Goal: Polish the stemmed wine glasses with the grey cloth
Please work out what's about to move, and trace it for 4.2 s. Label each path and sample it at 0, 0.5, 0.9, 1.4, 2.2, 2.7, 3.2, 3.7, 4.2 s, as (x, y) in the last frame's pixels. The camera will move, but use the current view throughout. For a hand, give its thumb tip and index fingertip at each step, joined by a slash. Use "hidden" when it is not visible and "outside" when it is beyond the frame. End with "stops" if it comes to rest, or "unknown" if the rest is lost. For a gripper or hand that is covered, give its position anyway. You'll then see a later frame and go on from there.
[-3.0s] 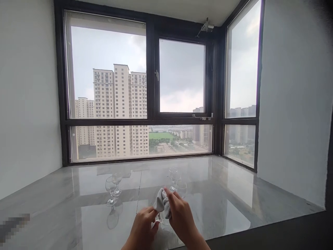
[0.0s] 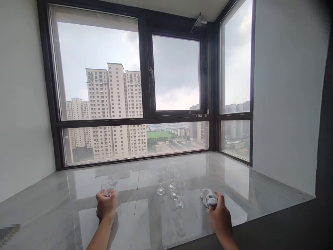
grey cloth: (209, 199) (209, 199) (209, 199) (175, 216) (182, 206) (164, 215) (210, 200) (202, 199) (202, 199)
clear stemmed wine glass: (107, 189) (145, 195) (159, 200) (164, 205) (161, 205) (155, 201) (156, 204) (157, 204) (159, 200)
left hand: (115, 189)/(104, 190) (148, 199)/(145, 193) (161, 208)/(157, 199) (160, 212)/(161, 210) (158, 212)/(158, 215) (157, 205)/(156, 213) (161, 205)/(156, 214) (160, 211)/(158, 212) (159, 215)/(159, 216)
right hand: (213, 203)/(213, 192) (213, 203)/(213, 192) (213, 202)/(213, 192) (178, 220)/(177, 200) (184, 200)/(184, 190) (160, 208)/(165, 197) (212, 197)/(217, 193) (206, 199)/(205, 192) (206, 200)/(204, 193)

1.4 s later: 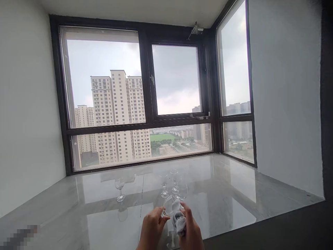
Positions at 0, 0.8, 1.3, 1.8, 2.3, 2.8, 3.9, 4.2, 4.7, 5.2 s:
grey cloth: (178, 219) (185, 209) (169, 217) (213, 203) (206, 202) stops
clear stemmed wine glass: (168, 208) (165, 208) (160, 204) (160, 207) (162, 207) (163, 204) (165, 197) stops
left hand: (165, 215)/(166, 213) (163, 215)/(163, 218) (162, 208)/(161, 216) (165, 208)/(161, 217) (165, 214)/(163, 216) (164, 218)/(164, 219) (169, 219)/(169, 208) (171, 214)/(171, 205) (169, 211)/(169, 206) (169, 215)/(171, 207)
right hand: (182, 223)/(181, 203) (187, 203)/(187, 193) (165, 211)/(169, 200) (215, 201)/(220, 196) (210, 203)/(209, 195) (210, 203)/(208, 196) stops

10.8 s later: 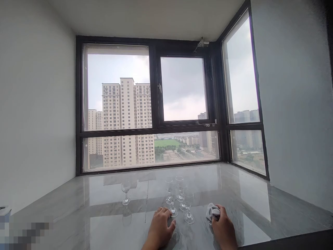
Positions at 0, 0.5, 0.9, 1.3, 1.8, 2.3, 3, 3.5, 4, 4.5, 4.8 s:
left hand: (174, 221)/(174, 218) (174, 221)/(174, 218) (173, 222)/(173, 212) (173, 220)/(174, 214) (172, 220)/(170, 206) (172, 221)/(173, 219) (173, 222)/(171, 208) (173, 222)/(175, 214) (173, 221)/(174, 212) stops

